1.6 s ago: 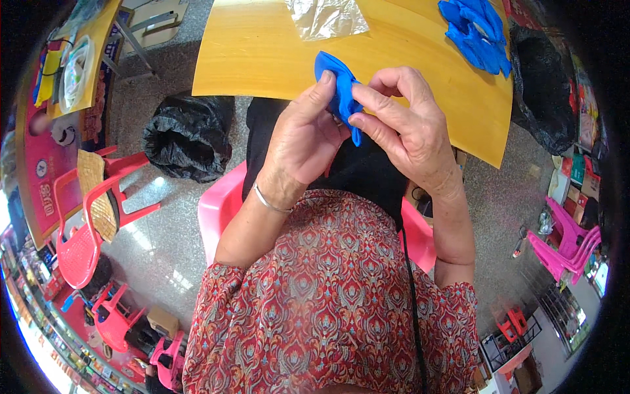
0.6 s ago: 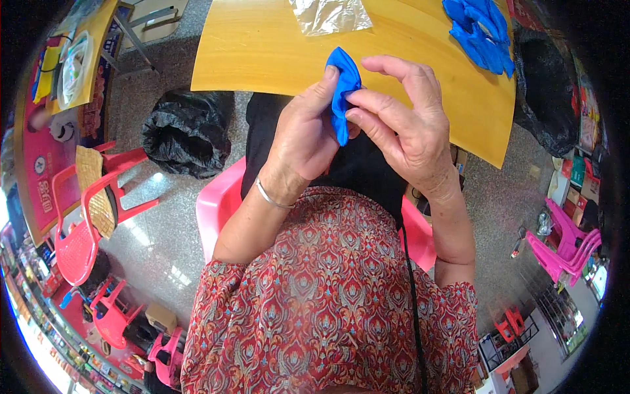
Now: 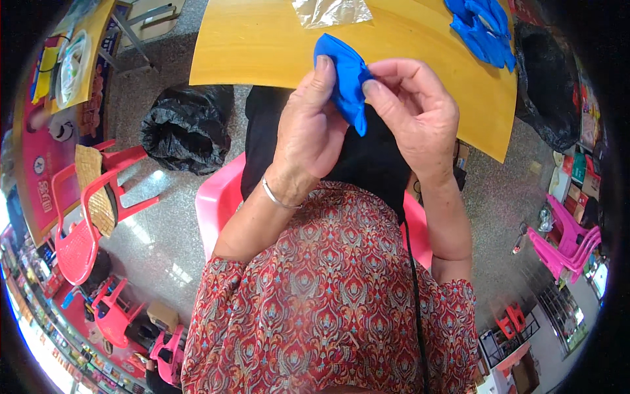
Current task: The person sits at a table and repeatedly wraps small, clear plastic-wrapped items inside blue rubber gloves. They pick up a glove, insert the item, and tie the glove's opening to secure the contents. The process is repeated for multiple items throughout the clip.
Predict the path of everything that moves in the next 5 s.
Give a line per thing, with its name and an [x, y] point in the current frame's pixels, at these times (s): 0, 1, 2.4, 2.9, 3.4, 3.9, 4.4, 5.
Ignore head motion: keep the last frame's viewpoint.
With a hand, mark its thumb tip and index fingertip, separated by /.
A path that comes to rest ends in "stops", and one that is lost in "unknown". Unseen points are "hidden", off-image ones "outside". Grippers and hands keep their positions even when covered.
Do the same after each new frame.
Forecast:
blue rubber glove: [346, 78] [348, 91] [341, 65] [324, 49] [292, 42] [300, 39] [348, 66] [346, 79]
filled clear plastic packet: hidden hidden hidden hidden outside outside [409, 49] [412, 72]
left hand: [313, 59]/[347, 63] [325, 64]/[352, 77] [320, 53]/[337, 47] [315, 48]/[319, 37] [285, 37]/[291, 28] [299, 39]/[299, 24] [377, 54]/[375, 47] [363, 59]/[363, 49]
right hand: [367, 89]/[372, 69] [371, 121]/[367, 100] [358, 98]/[359, 68] [372, 53]/[373, 30] outside outside [413, 37]/[380, 26] [413, 72]/[408, 44]

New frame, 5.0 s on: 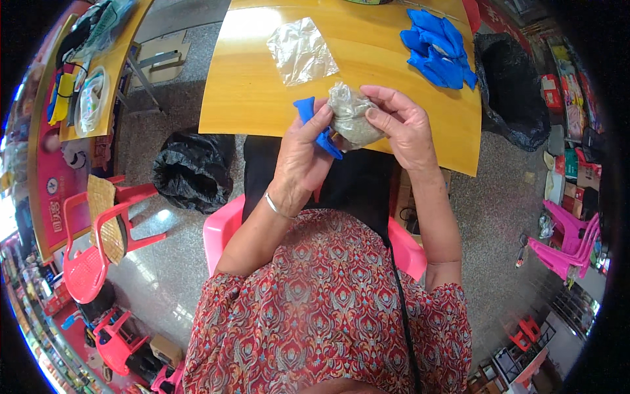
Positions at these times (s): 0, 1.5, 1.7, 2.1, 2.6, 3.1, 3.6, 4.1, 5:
blue rubber glove: [317, 126] [318, 137] [326, 143] [310, 147] [311, 114] [330, 117] [340, 100] [344, 110] [344, 106]
filled clear plastic packet: [353, 116] [344, 109] [354, 107] [362, 104] [362, 114] [369, 118] [369, 115] [367, 118] [374, 118]
left hand: [328, 109]/[330, 100] [334, 123]/[331, 102] [347, 133]/[336, 108] [317, 125]/[324, 118] [274, 94]/[311, 94] [316, 93]/[329, 93] [345, 123]/[337, 117] [339, 122]/[336, 117] [340, 118]/[337, 115]
right hand: [370, 113]/[365, 89] [384, 115]/[355, 113] [373, 114]/[353, 109] [378, 102]/[366, 92] [357, 117]/[351, 103] [353, 125]/[348, 122] [351, 119]/[352, 120] [352, 120]/[351, 122] [356, 116]/[358, 118]

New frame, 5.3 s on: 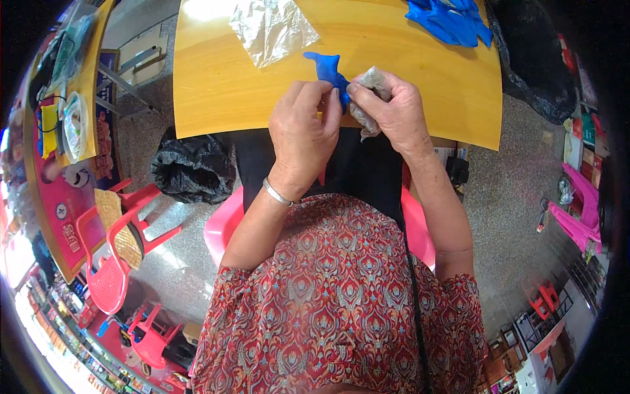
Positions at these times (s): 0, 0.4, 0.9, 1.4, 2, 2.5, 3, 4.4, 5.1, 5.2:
blue rubber glove: [332, 76] [333, 66] [336, 60] [333, 60] [350, 72] [350, 65] [354, 71] [342, 71] [343, 69] [340, 76]
filled clear plastic packet: [368, 98] [385, 90] [368, 91] [352, 94] [372, 92] [373, 93] [380, 97] [376, 112] [371, 95] [377, 90]
left hand: [331, 93]/[327, 89] [336, 82]/[331, 79] [343, 85]/[338, 82] [336, 86]/[333, 81] [345, 98]/[346, 89] [346, 88]/[340, 83] [351, 95]/[348, 90] [354, 95]/[352, 92] [348, 91]/[346, 89] [345, 92]/[343, 90]
right hand: [350, 88]/[351, 84] [389, 81]/[387, 61] [359, 90]/[360, 77] [354, 92]/[351, 75] [355, 84]/[359, 69] [366, 92]/[370, 52] [370, 98]/[381, 80] [370, 93]/[358, 82] [383, 104]/[376, 74] [380, 103]/[374, 73]

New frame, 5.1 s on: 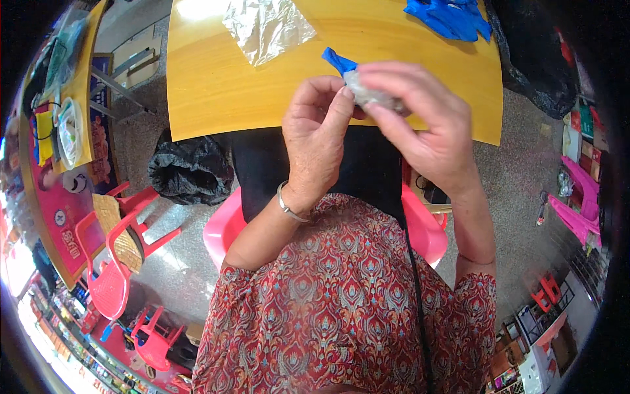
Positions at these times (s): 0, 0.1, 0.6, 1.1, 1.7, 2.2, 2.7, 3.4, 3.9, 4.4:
blue rubber glove: [342, 66] [339, 73] [329, 72] [349, 77] [371, 92] [351, 91] [349, 110] [347, 120] [340, 140] [339, 150]
filled clear plastic packet: [372, 93] [379, 87] [375, 95] [373, 111] [398, 99] [390, 103] [383, 130] [375, 148] [367, 160] [373, 154]
left hand: [348, 88]/[345, 87] [345, 89]/[342, 88] [350, 98]/[346, 94] [348, 111]/[342, 105] [331, 77]/[330, 55] [362, 113]/[362, 93] [363, 138]/[366, 113] [324, 131]/[358, 91] [351, 167]/[358, 105] [357, 177]/[365, 131]
right hand: [384, 102]/[377, 71] [381, 100]/[374, 70] [369, 99]/[368, 78] [370, 112]/[369, 97] [379, 97]/[374, 76] [375, 101]/[381, 88] [366, 162]/[367, 121] [376, 155]/[356, 122] [369, 170]/[351, 144] [368, 168]/[365, 142]

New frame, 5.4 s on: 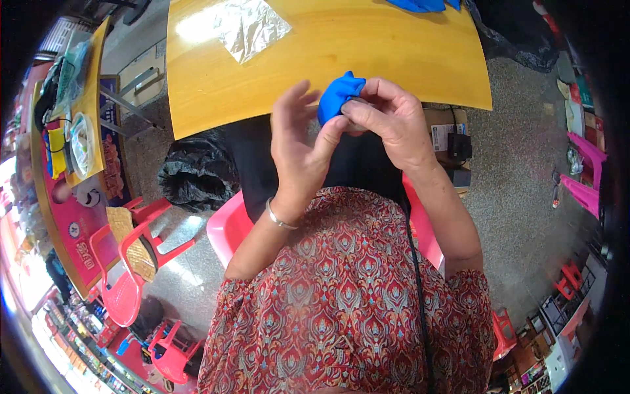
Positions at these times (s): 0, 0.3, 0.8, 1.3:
blue rubber glove: [338, 98] [339, 75] [314, 66] [325, 72]
filled clear plastic packet: [356, 110] [346, 100] [341, 79] [340, 82]
left hand: [336, 114]/[314, 90] [329, 100]/[321, 96] [323, 90]/[322, 91] [322, 85]/[323, 83]
right hand: [350, 107]/[347, 96] [341, 85]/[344, 79] [327, 79]/[331, 64] [337, 99]/[326, 60]

